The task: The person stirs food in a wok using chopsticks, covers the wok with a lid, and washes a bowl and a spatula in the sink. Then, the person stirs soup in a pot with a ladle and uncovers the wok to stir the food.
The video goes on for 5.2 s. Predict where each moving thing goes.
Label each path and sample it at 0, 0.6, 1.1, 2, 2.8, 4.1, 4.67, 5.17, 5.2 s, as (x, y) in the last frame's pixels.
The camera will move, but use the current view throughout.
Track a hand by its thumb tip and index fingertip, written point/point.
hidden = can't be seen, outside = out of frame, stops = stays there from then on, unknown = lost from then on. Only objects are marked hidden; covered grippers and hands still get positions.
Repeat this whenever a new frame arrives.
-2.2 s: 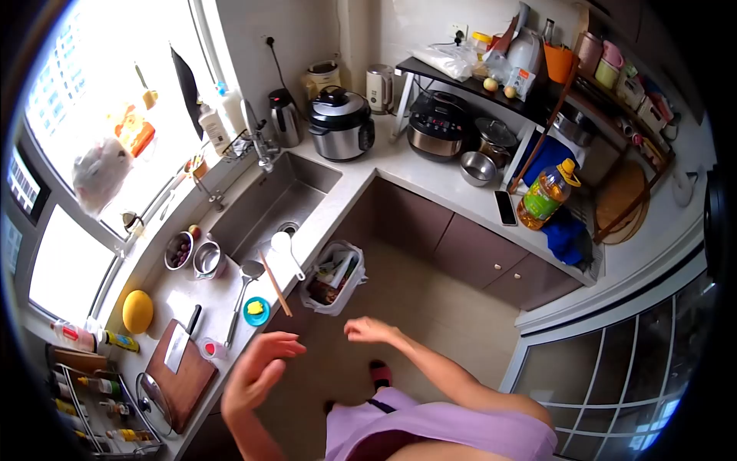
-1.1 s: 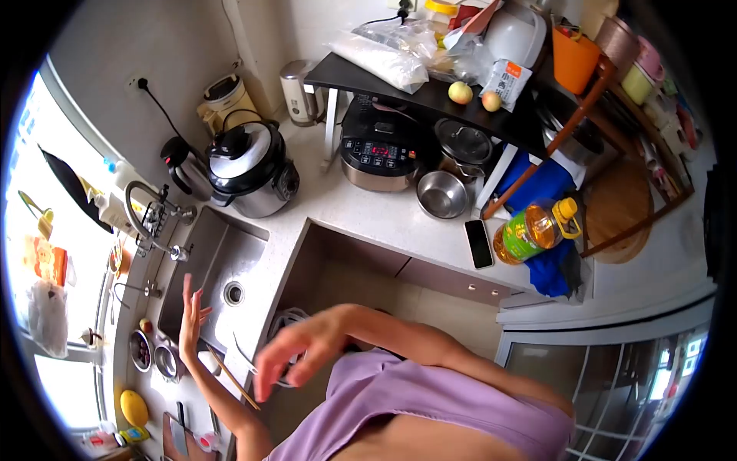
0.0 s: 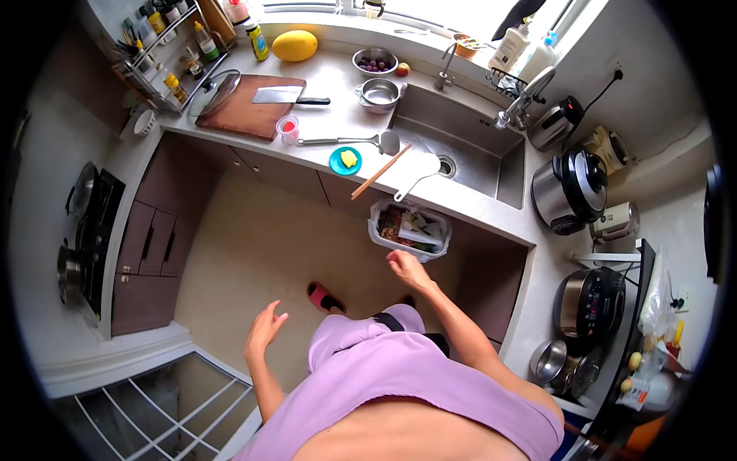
left hand: (286, 316)/(277, 302) (224, 291)/(219, 279) (204, 261)/(200, 251) (189, 217)/(187, 211) (190, 109)/(198, 97) (211, 169)/(218, 166) (202, 128)/(213, 118) (177, 181)/(187, 177) (190, 192)/(198, 191)
right hand: (391, 262)/(390, 258) (351, 228)/(352, 225) (407, 180)/(423, 183) (415, 144)/(423, 143) (233, 118)/(224, 125) (338, 108)/(344, 102) (213, 135)/(208, 136) (428, 146)/(437, 145) (432, 169)/(447, 167)

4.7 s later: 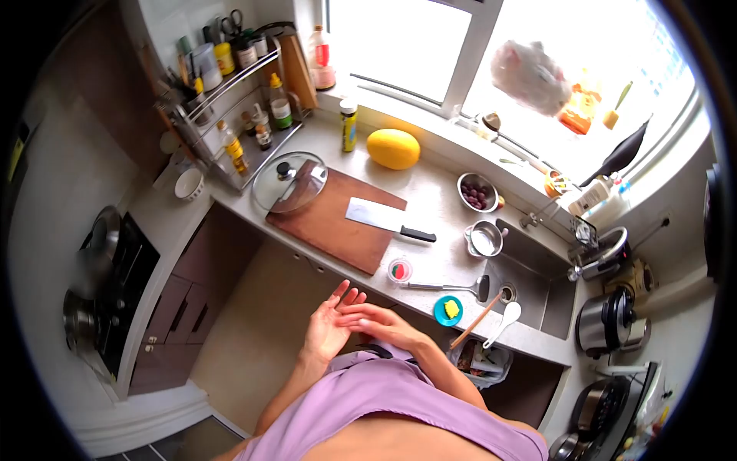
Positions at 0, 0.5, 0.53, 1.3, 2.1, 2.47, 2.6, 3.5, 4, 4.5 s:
wooden chopsticks: (476, 322) (476, 322) (476, 322) (476, 322) (476, 322) (476, 322) (478, 321) (284, 295) (170, 259) (160, 231)
left hand: (334, 297)/(346, 282) (267, 320)/(277, 313) (272, 320)/(278, 315) (294, 342)/(291, 329) (229, 398)/(232, 395) (191, 350)/(192, 346) (213, 360)/(214, 355) (256, 270)/(265, 257) (157, 268)/(166, 267) (90, 242)/(87, 238)
right hand: (363, 323)/(345, 312) (525, 309)/(529, 305) (516, 319)/(526, 316) (396, 317)/(397, 310) (277, 343)/(279, 340) (379, 341)/(380, 338) (437, 341)/(440, 339) (316, 264)/(312, 269) (157, 295)/(150, 263) (127, 231)/(129, 234)

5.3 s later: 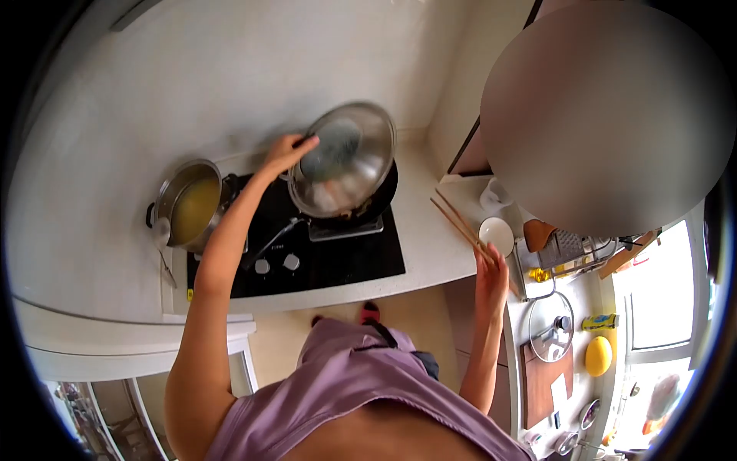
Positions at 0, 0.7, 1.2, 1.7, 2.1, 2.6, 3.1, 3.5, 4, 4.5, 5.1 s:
wooden chopsticks: (466, 229) (348, 206) (356, 190) (361, 178) (369, 194) (368, 171) (376, 211) (382, 166) (367, 204) (384, 194) (378, 186)
steel wok lid with black handle: (342, 159) (291, 112) (291, 119) (288, 120) (288, 122) (285, 123) (286, 125) stops
left hand: (316, 140)/(301, 155) (239, 121)/(244, 140) (237, 126)/(242, 144) (238, 129)/(247, 148) (241, 132)/(248, 151) (236, 132)/(245, 150) (239, 136)/(247, 152) stops
right hand: (506, 259)/(493, 250) (341, 209)/(337, 206) (347, 189)/(344, 185) (355, 182)/(351, 176) (359, 197)/(355, 193) (363, 173)/(358, 169) (376, 214)/(370, 211) (377, 168)/(373, 164) (368, 207)/(362, 204) (381, 197)/(373, 194) (376, 182)/(373, 182)

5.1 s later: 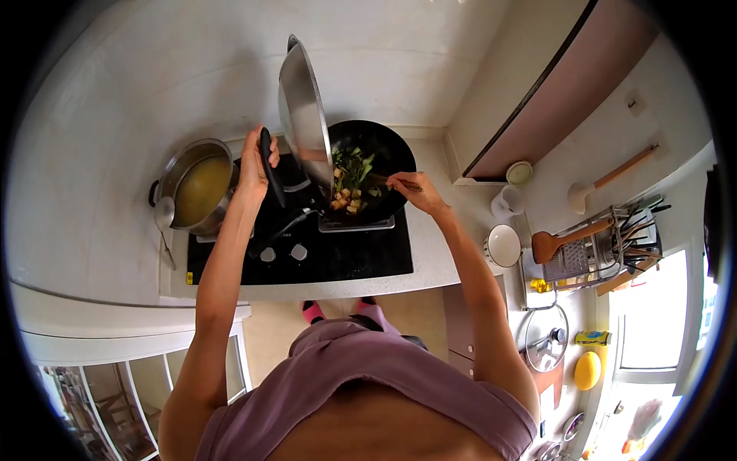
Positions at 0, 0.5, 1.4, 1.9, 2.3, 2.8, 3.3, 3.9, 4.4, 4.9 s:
wooden chopsticks: (394, 182) (387, 164) (383, 161) (362, 172) (357, 192) (362, 199) (403, 194) (406, 172) (390, 149) (445, 173)
steel wok lid with black handle: (305, 116) (302, 117) (302, 113) (303, 115) (302, 119) (302, 119) (309, 123) (320, 114) (316, 113) (371, 127)
left hand: (259, 124)/(266, 141) (255, 124)/(261, 141) (254, 122)/(261, 141) (255, 121)/(261, 140) (255, 125)/(260, 143) (254, 125)/(261, 143) (259, 125)/(265, 142) (268, 116)/(277, 140) (266, 120)/(271, 139) (324, 116)/(321, 137)
right hand: (397, 180)/(394, 179) (390, 166)/(387, 166) (384, 163)/(383, 162) (356, 163)/(354, 164) (356, 185)/(352, 186) (364, 191)/(359, 192) (409, 190)/(406, 192) (408, 164)/(407, 166) (383, 154)/(381, 153) (461, 178)/(453, 175)

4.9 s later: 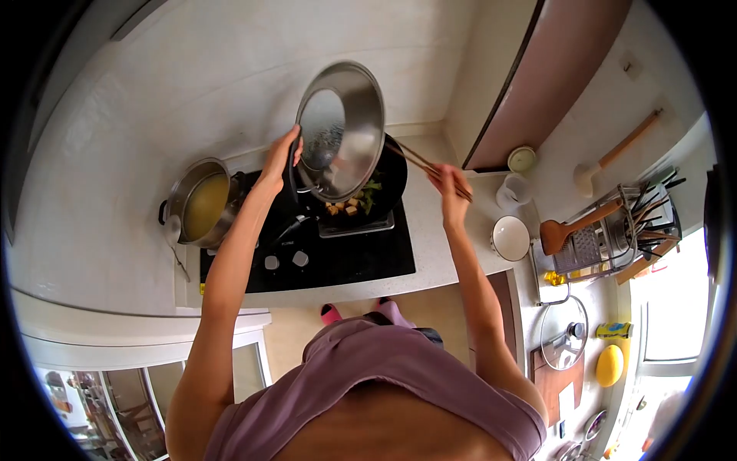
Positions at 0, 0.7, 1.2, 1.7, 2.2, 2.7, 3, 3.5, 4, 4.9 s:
wooden chopsticks: (430, 168) (508, 297) (498, 453) outside outside outside outside outside outside outside
steel wok lid with black handle: (340, 131) (352, 181) (384, 219) (396, 255) (396, 255) hidden hidden hidden hidden hidden
metal spatula: hidden hidden (532, 454) (532, 454) (532, 454) outside outside outside stops
left hand: (298, 127)/(299, 147) (345, 158)/(331, 170) (371, 174)/(360, 153) outside outside outside outside outside outside outside
right hand: (446, 171)/(439, 169) (516, 323)/(514, 315) (482, 457)/(483, 450) outside outside outside outside outside stops

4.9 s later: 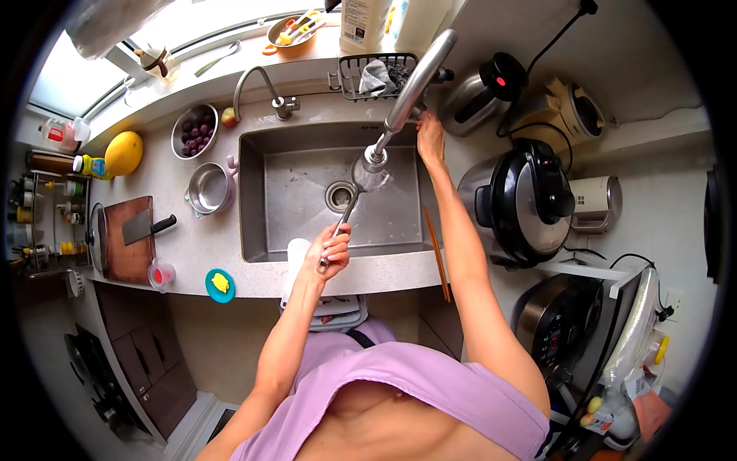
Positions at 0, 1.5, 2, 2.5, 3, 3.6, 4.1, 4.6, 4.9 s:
metal spatula: (350, 207) (297, 209) (305, 225) (311, 232) (315, 235) (312, 238) (315, 238) (305, 229) (307, 231)
left hand: (337, 223)/(341, 228) (287, 240)/(306, 238) (289, 254)/(301, 263) (291, 264)/(301, 274) (306, 272)/(294, 267) (295, 286)/(286, 280) (299, 282)/(290, 276) (297, 274)/(286, 270) (300, 271)/(289, 265)
right hand: (424, 112)/(421, 114) outside (325, 216)/(314, 185) (323, 191)/(316, 160) (320, 202)/(309, 185) (329, 194)/(325, 172) (328, 211)/(316, 190) (324, 212)/(311, 194) (333, 220)/(318, 213)

